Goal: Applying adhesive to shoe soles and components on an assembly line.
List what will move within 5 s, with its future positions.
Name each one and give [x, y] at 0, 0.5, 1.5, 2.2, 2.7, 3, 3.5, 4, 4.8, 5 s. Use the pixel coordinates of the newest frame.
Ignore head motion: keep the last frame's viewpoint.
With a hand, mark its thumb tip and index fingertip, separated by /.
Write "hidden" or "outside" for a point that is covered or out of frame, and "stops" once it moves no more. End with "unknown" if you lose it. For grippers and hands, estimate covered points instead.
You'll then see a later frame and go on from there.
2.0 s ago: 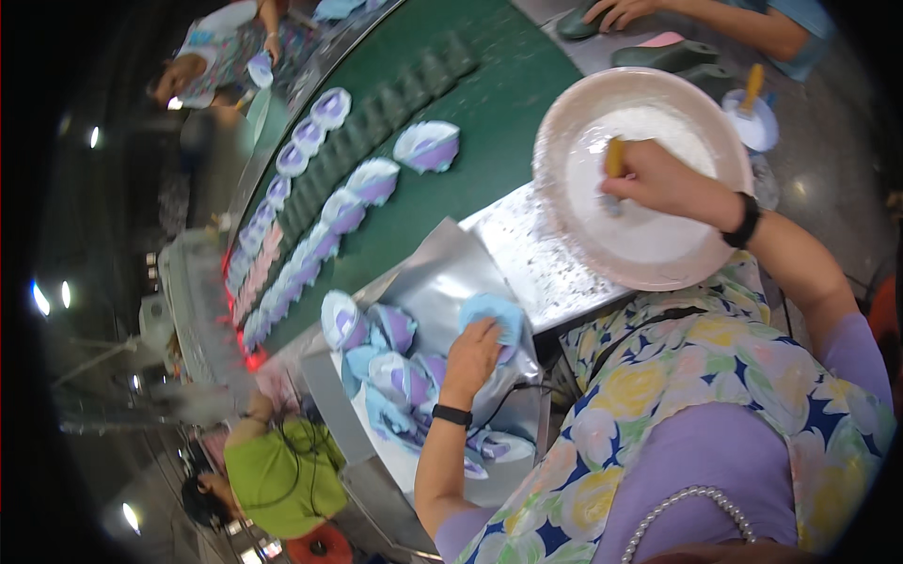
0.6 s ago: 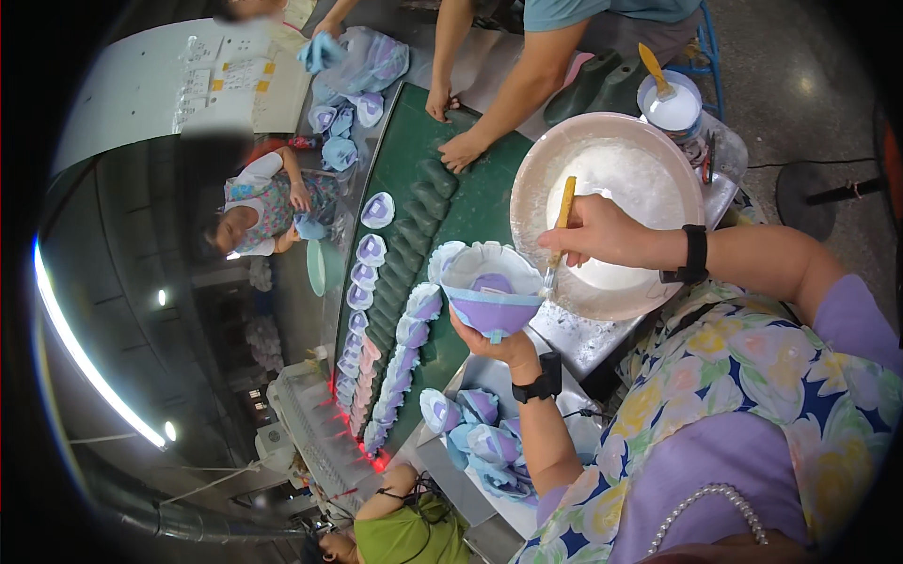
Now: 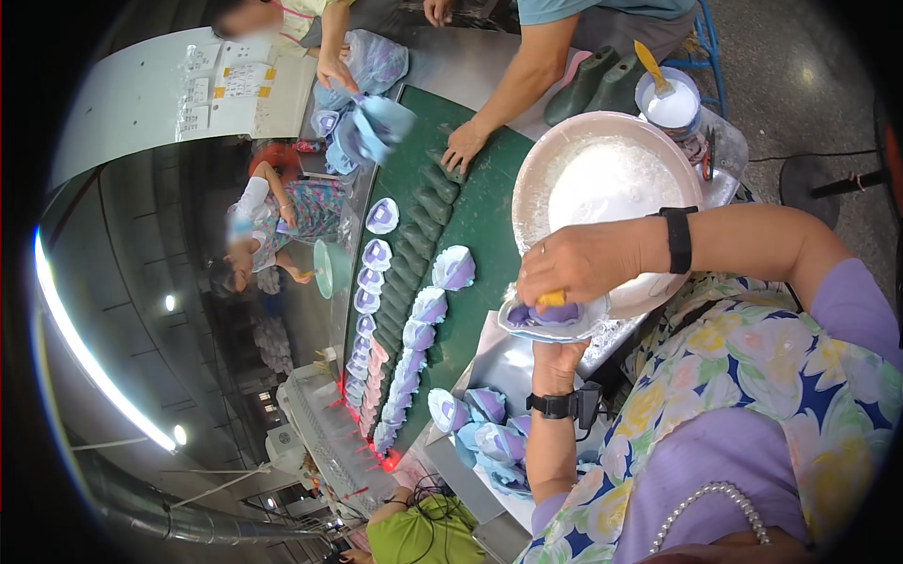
yellow-handled glue brush: [552, 298] [553, 222] [562, 240] [592, 195] [585, 202] [593, 258] [523, 211] [565, 208] [555, 250] [553, 220]
purple and blue shoe upper: [553, 316] [532, 317] [506, 300] [455, 243] [449, 252] stops
purple and blue shoe upper: hidden [509, 245] [509, 245] [509, 245] [525, 298] [547, 303] [533, 299] [514, 263] [563, 288] [567, 286]
left hand: [527, 301]/[553, 287] [497, 315]/[524, 292] [499, 314]/[477, 302] [475, 264]/[453, 264] [530, 318]/[515, 306] [557, 321]/[562, 300] [501, 301]/[498, 278] [508, 284]/[482, 270] [544, 275]/[567, 263] [533, 281]/[550, 265]
right hand: [549, 314]/[543, 302] [552, 247]/[554, 230] [558, 258]/[567, 246] [583, 213]/[590, 206] [584, 218]/[592, 206] [606, 269]/[600, 259] [527, 228]/[529, 214] [552, 219]/[566, 216] [560, 272]/[552, 257] [568, 246]/[566, 230]

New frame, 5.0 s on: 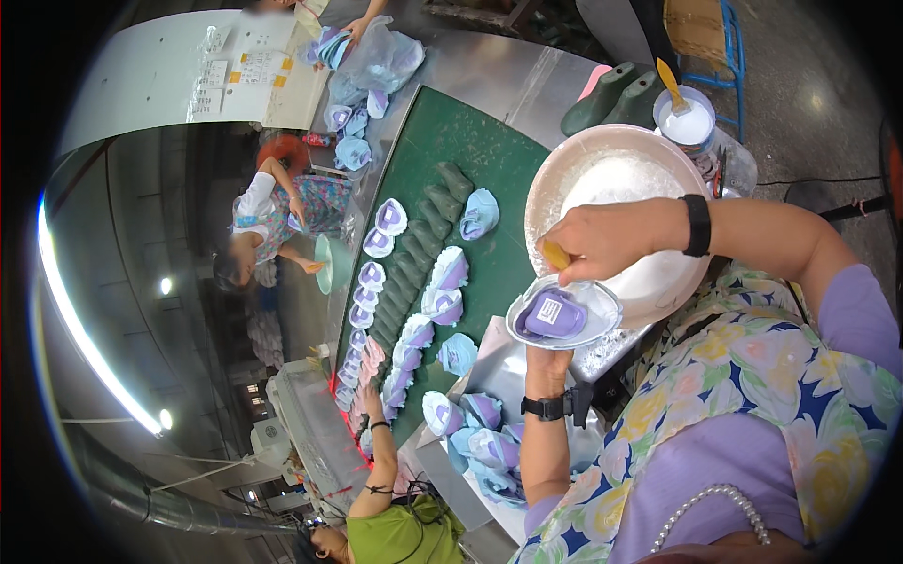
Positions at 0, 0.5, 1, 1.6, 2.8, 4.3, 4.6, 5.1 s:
yellow-handled glue brush: [553, 257] [563, 232] [610, 199] [612, 197] [628, 192] [640, 194] [657, 175] [665, 183]
purple and blue shoe upper: [562, 313] [535, 296] [482, 219] [476, 239] [464, 254] stops
light blue shoe upper: [480, 214] [480, 214] [480, 214] [480, 214] [482, 221] [520, 376] stops
left hand: [529, 306]/[546, 291] [501, 301]/[501, 281] [482, 242]/[480, 239] [481, 272]/[470, 265] [501, 248]/[478, 240] [446, 442]/[439, 431] [491, 389]/[490, 375] [551, 270]/[560, 250]
right hand: [566, 283]/[564, 267] [565, 247]/[571, 236] [606, 211]/[608, 205] [612, 204]/[612, 195] [619, 206]/[618, 197] [644, 169]/[638, 169] [654, 162]/[647, 162] [657, 178]/[652, 176]

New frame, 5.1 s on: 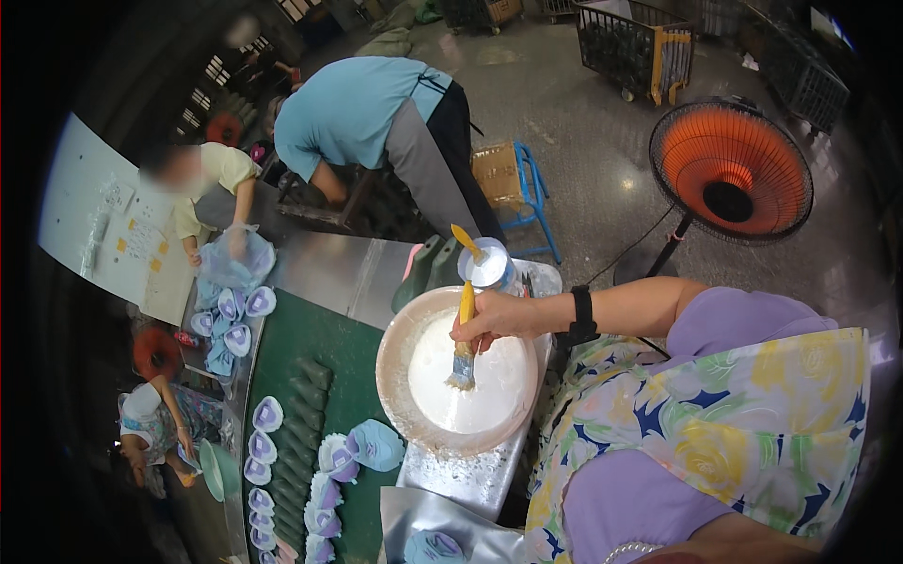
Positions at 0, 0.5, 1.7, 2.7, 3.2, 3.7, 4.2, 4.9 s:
yellow-handled glue brush: [464, 336] [458, 346] [465, 352] [459, 358] [473, 343] [449, 360] [428, 365] [418, 369]
purple and blue shoe upper: [375, 444] [375, 444] [375, 444] [375, 444] [371, 450] [333, 478] [391, 463] [389, 426]
left hand: [379, 425]/[378, 408] [344, 438]/[345, 419] [332, 540]/[333, 523] outside/[307, 561] [361, 451]/[362, 458] [324, 483]/[320, 476] [363, 467]/[361, 451] [388, 441]/[364, 433]
right hand: [455, 335]/[454, 335] [449, 345]/[451, 347] [457, 351]/[458, 353] [452, 354]/[454, 355] [466, 338]/[470, 334] [445, 368]/[448, 362] [441, 380]/[439, 372] [409, 382]/[425, 380]

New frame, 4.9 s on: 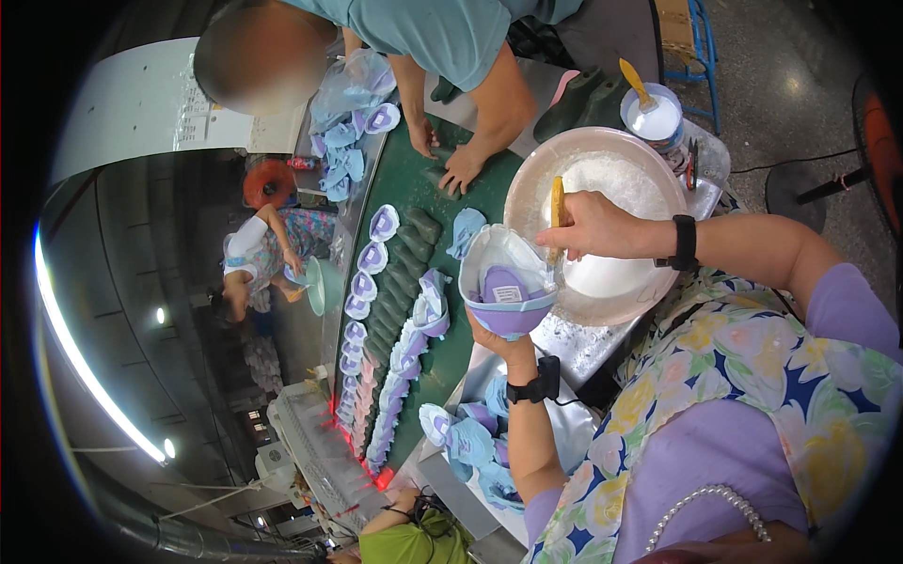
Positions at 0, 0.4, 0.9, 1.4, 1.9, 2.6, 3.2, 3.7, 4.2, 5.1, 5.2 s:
yellow-handled glue brush: [555, 226] [542, 242] [531, 252] [551, 209] [585, 192] [583, 199] [616, 204] [606, 202] [608, 210] [526, 216] [524, 216]
purple and blue shoe upper: [506, 282] [521, 314] [544, 312] [506, 300] [452, 289] [442, 290] [430, 311] stops
purple and blue shoe upper: [435, 288] [435, 288] [435, 288] [435, 288] [435, 288] [435, 288] [478, 265] [544, 332] [569, 315] [537, 307] [539, 304]
left hand: [501, 295]/[477, 281] [508, 315]/[511, 294] [514, 303]/[532, 287] [491, 306]/[489, 291] [452, 294]/[450, 288] [455, 303]/[444, 302] [479, 282]/[474, 287] [544, 345]/[533, 324] [584, 328]/[580, 312] [514, 310]/[511, 291] [516, 306]/[512, 286]
right hand: [542, 241]/[559, 239] [541, 262]/[539, 247] [543, 278]/[542, 260] [552, 222]/[553, 212] [578, 195]/[582, 185] [579, 204]/[583, 194] [608, 203]/[610, 195] [601, 204]/[601, 196] [606, 218]/[606, 210] [540, 231]/[537, 221] [532, 233]/[530, 224]

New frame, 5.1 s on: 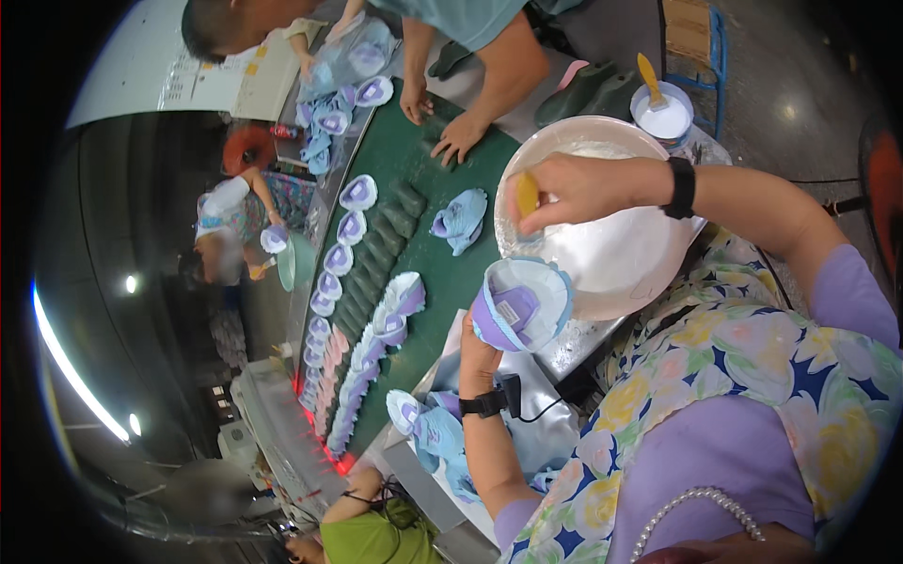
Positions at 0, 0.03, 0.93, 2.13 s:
yellow-handled glue brush: [526, 207] [524, 207] [544, 205] [548, 186]
purple and blue shoe upper: [522, 305] [525, 301] [489, 293] [438, 286]
left hand: [496, 305]/[495, 283] [499, 300]/[497, 278] [464, 299]/[474, 282] [435, 302]/[430, 292]
right hand: [540, 227]/[537, 215] [531, 229]/[529, 217] [540, 225]/[541, 214] [543, 196]/[548, 190]

